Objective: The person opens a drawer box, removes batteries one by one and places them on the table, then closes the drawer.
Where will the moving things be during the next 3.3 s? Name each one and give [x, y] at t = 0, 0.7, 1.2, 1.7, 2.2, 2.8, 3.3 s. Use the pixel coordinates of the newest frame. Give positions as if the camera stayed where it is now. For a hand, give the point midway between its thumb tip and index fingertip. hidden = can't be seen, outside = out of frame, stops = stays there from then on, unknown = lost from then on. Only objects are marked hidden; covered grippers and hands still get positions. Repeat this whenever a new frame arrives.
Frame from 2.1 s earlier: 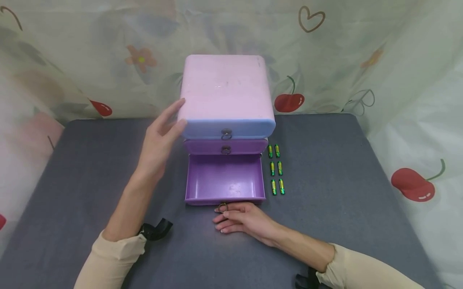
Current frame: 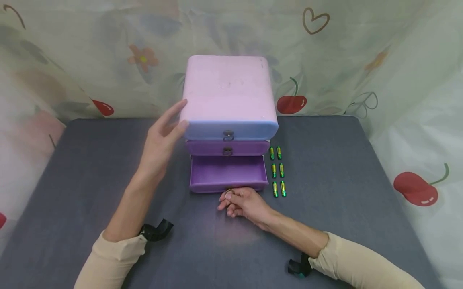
purple plastic drawer: [229, 177] [228, 170] [228, 165] [227, 161] stops
right hand: [223, 196] [223, 184] [223, 177] [223, 171] [222, 168] [224, 169] [233, 173]

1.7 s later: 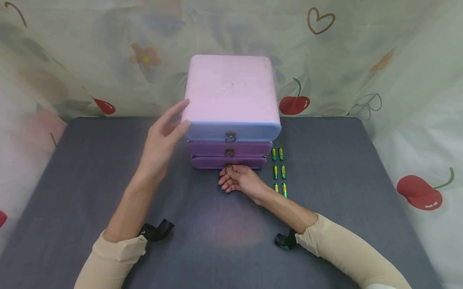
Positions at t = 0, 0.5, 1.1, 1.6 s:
right hand: [224, 172] [223, 169] [225, 170] [234, 173]

